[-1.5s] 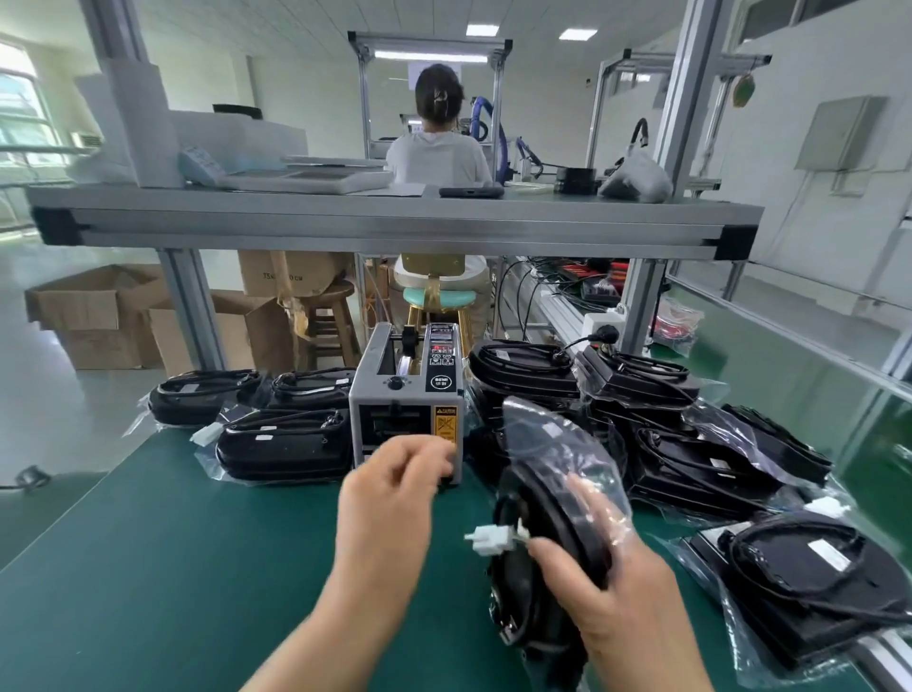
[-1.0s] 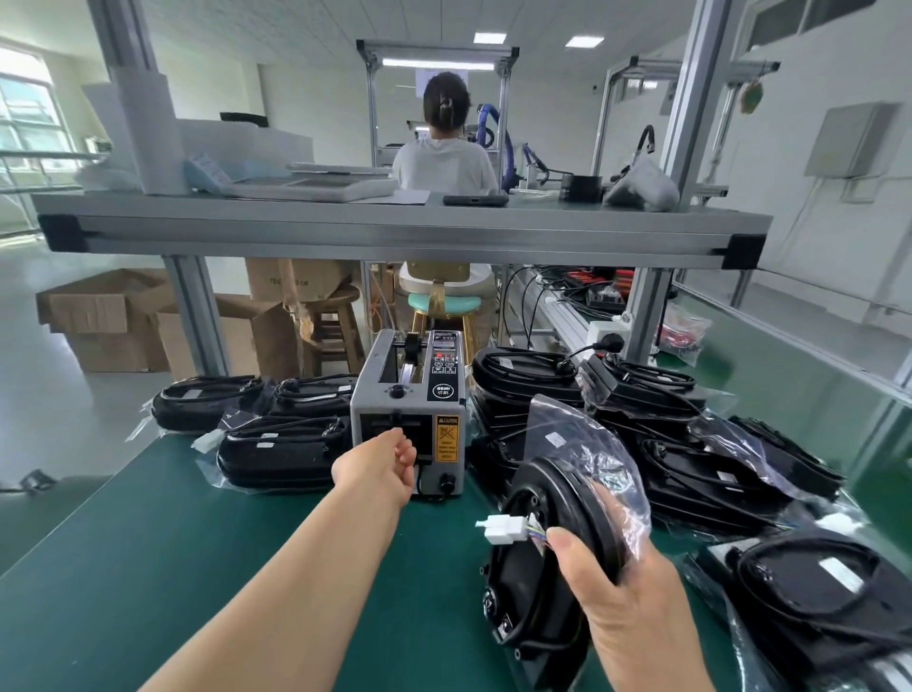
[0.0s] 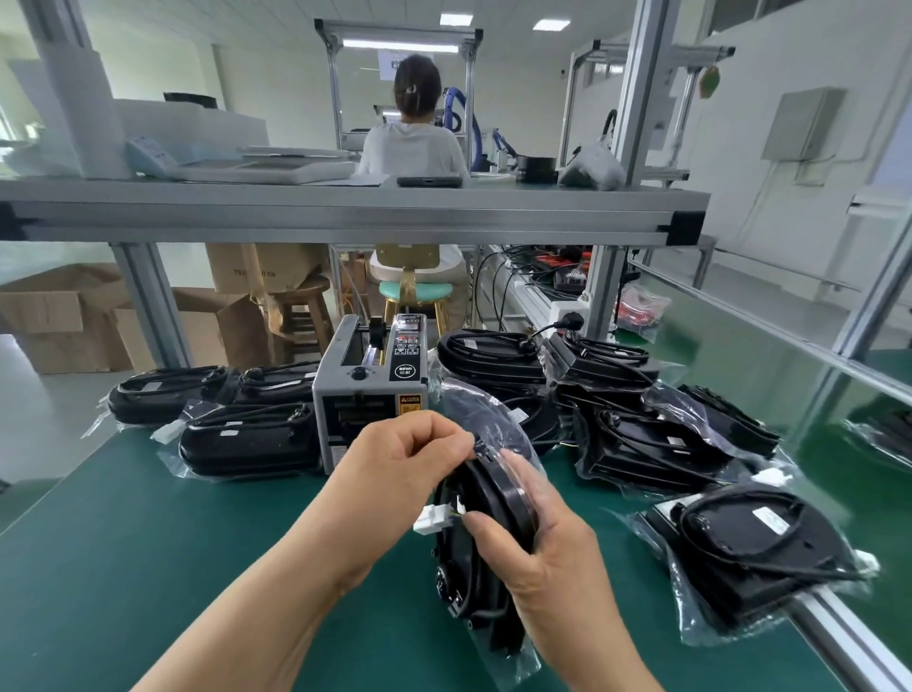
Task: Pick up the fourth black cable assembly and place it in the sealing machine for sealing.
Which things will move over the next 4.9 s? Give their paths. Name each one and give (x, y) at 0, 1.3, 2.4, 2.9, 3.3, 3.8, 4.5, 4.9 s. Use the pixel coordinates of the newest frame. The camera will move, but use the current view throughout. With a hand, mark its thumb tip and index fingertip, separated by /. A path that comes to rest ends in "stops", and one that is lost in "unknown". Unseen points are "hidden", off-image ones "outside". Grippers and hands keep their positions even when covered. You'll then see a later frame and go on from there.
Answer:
black lamp and cable assembly with clear plastic wrap: (484, 539) (480, 539) (479, 541) (469, 542) (463, 545) (459, 545) (439, 558) (456, 554)
left hand: (471, 429)/(478, 464) (472, 460)/(463, 469) (472, 464)/(458, 472) (460, 464)/(425, 469) (447, 463)/(437, 473) (462, 466)/(424, 479) (460, 600)/(417, 523) (482, 641)/(446, 623)
right hand: (458, 528)/(475, 463) (443, 541)/(448, 473) (441, 543)/(446, 485) (430, 548)/(445, 468) (428, 555)/(461, 458) (431, 550)/(460, 461) (414, 664)/(463, 508) (459, 582)/(477, 516)

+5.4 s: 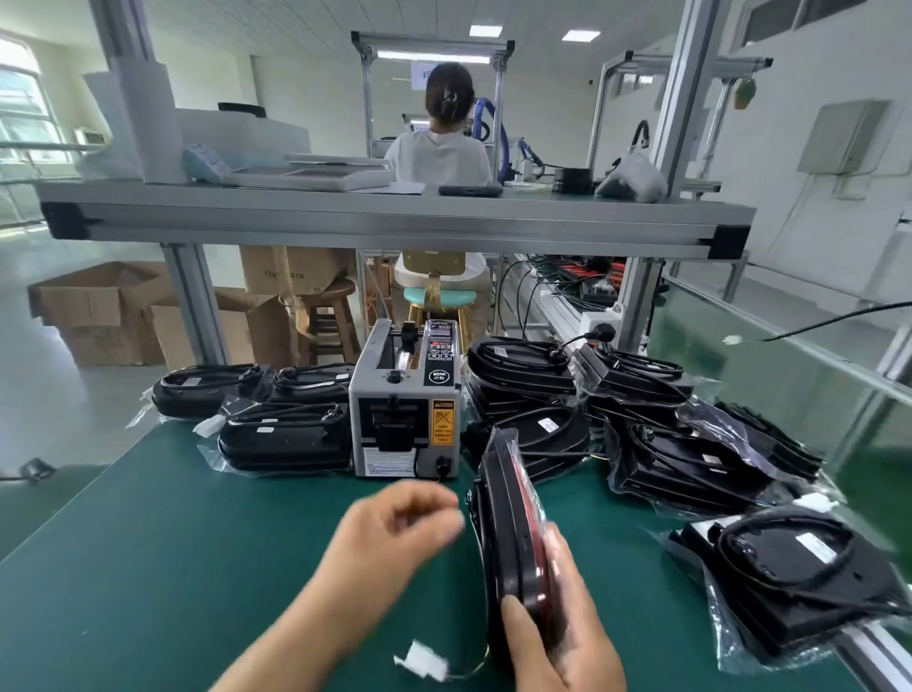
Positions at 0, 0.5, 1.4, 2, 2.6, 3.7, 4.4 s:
left hand: (462, 521)/(459, 508) (396, 417)/(393, 424) (536, 535)/(525, 556) (524, 525)/(511, 543) (525, 522)/(500, 528) (520, 543)/(514, 514) (404, 450)/(409, 461)
right hand: (488, 613)/(526, 530) (492, 605)/(528, 527) (522, 602)/(542, 524) (516, 605)/(540, 526) (519, 604)/(541, 523) (509, 614)/(537, 526) (483, 476)/(476, 485)

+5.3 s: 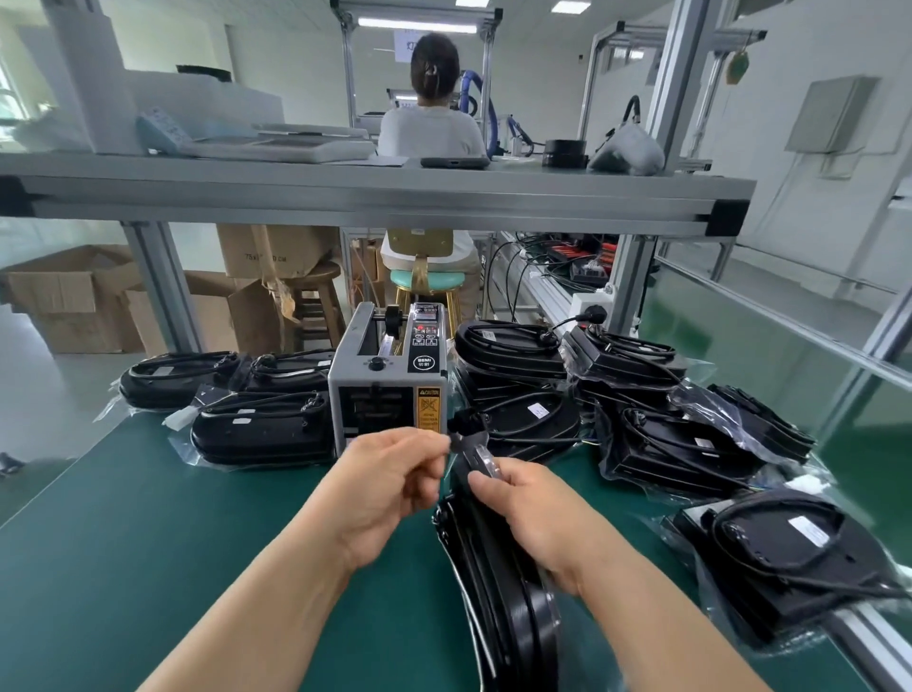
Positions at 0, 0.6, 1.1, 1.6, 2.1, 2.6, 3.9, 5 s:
black lamp and cable assembly with clear plastic wrap: (499, 578) (503, 583) (501, 582) (500, 584) (500, 584) (501, 584) (513, 605) (517, 536)
left hand: (449, 439)/(444, 455) (472, 446)/(461, 459) (472, 450)/(470, 470) (472, 446)/(471, 465) (470, 451)/(457, 450) (480, 451)/(475, 459) (550, 628)/(511, 460) (364, 431)/(372, 436)
right hand: (465, 472)/(458, 492) (461, 477)/(477, 499) (460, 476)/(460, 495) (462, 474)/(461, 487) (461, 475)/(484, 501) (463, 472)/(457, 480) (498, 559)/(524, 525) (534, 524)/(538, 468)

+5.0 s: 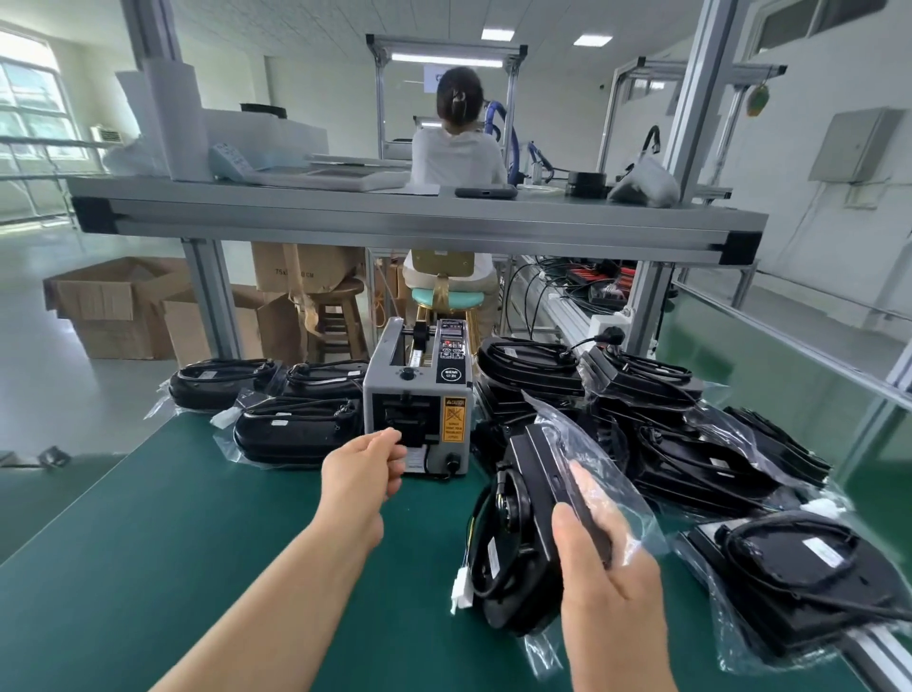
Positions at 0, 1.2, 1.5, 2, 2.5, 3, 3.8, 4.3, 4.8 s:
black lamp and cable assembly with clear plastic wrap: (542, 528) (538, 541) (538, 543) (540, 542) (541, 544) (542, 545) (515, 519) (506, 570) (489, 568)
left hand: (396, 436)/(403, 441) (545, 488)/(534, 507) (544, 494)/(527, 512) (544, 489)/(531, 505) (547, 494)/(529, 504) (554, 496)/(518, 478) (520, 510)/(499, 447) (521, 631)/(515, 531) (515, 653)/(497, 563)
right hand: (557, 517)/(561, 468) (577, 510)/(542, 463) (577, 521)/(537, 479) (580, 522)/(542, 478) (583, 523)/(549, 479) (589, 533)/(554, 479) (532, 541)/(525, 474) (501, 604)/(531, 507) (507, 585)/(522, 523)

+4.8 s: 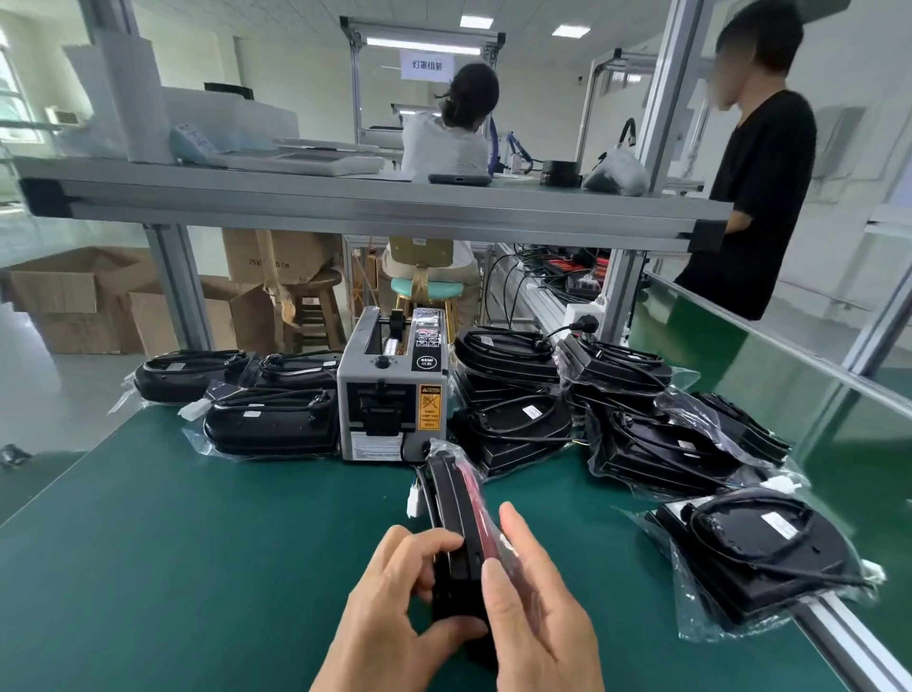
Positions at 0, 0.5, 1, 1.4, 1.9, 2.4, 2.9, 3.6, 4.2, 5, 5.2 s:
black lamp and cable assembly with clear plastic wrap: (462, 549) (472, 542) (470, 537) (469, 544) (473, 547) (478, 548) (473, 546) (483, 551) stops
left hand: (487, 630)/(469, 544) (372, 419)/(381, 422) (385, 401)/(383, 406) (388, 428)/(383, 436) (388, 401)/(388, 409) (381, 419)/(374, 425) (386, 398)/(387, 407) (499, 508)/(491, 524) (510, 538)/(505, 554) (511, 542)/(493, 549) (505, 530)/(480, 523)
right hand: (479, 565)/(494, 505) (495, 562)/(496, 510) (503, 564)/(502, 506) (503, 554)/(501, 502) (504, 555)/(500, 505) (513, 549)/(510, 503) stops

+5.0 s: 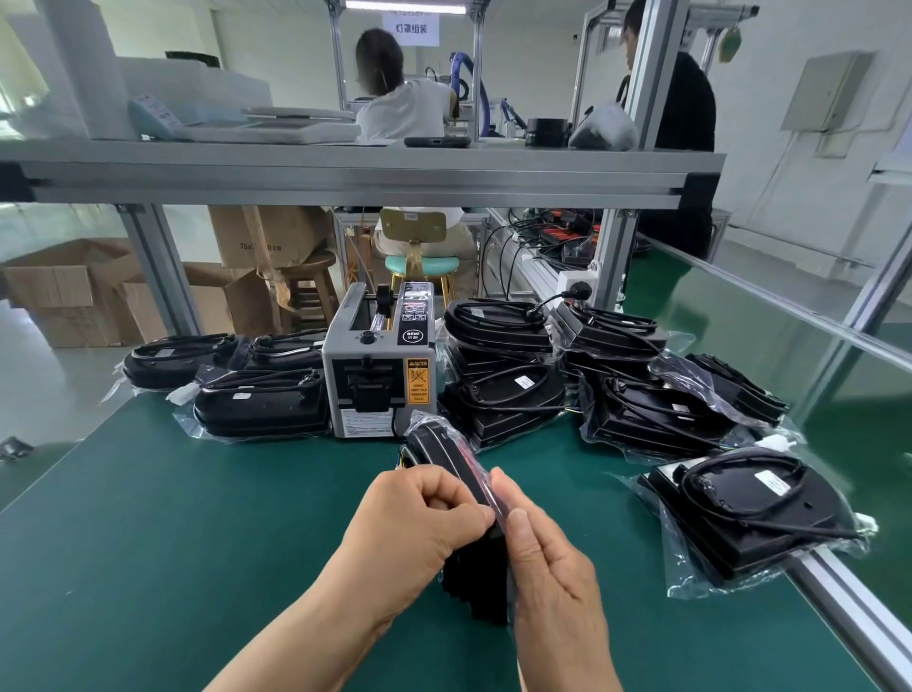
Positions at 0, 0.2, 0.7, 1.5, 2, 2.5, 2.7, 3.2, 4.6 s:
left hand: (495, 509)/(476, 517) (490, 497)/(465, 492) (483, 519)/(467, 492) (482, 516)/(465, 501) (481, 504)/(467, 498) (372, 378)/(372, 383) (367, 380)/(364, 380) (446, 436)/(426, 444) (441, 413)/(429, 427)
right hand: (500, 524)/(484, 474) (497, 521)/(482, 474) (499, 519)/(481, 474) (427, 449)/(452, 419) (436, 431)/(462, 429) (467, 404)/(477, 425) (447, 410)/(473, 425) (455, 402)/(467, 429) (445, 399)/(462, 430)

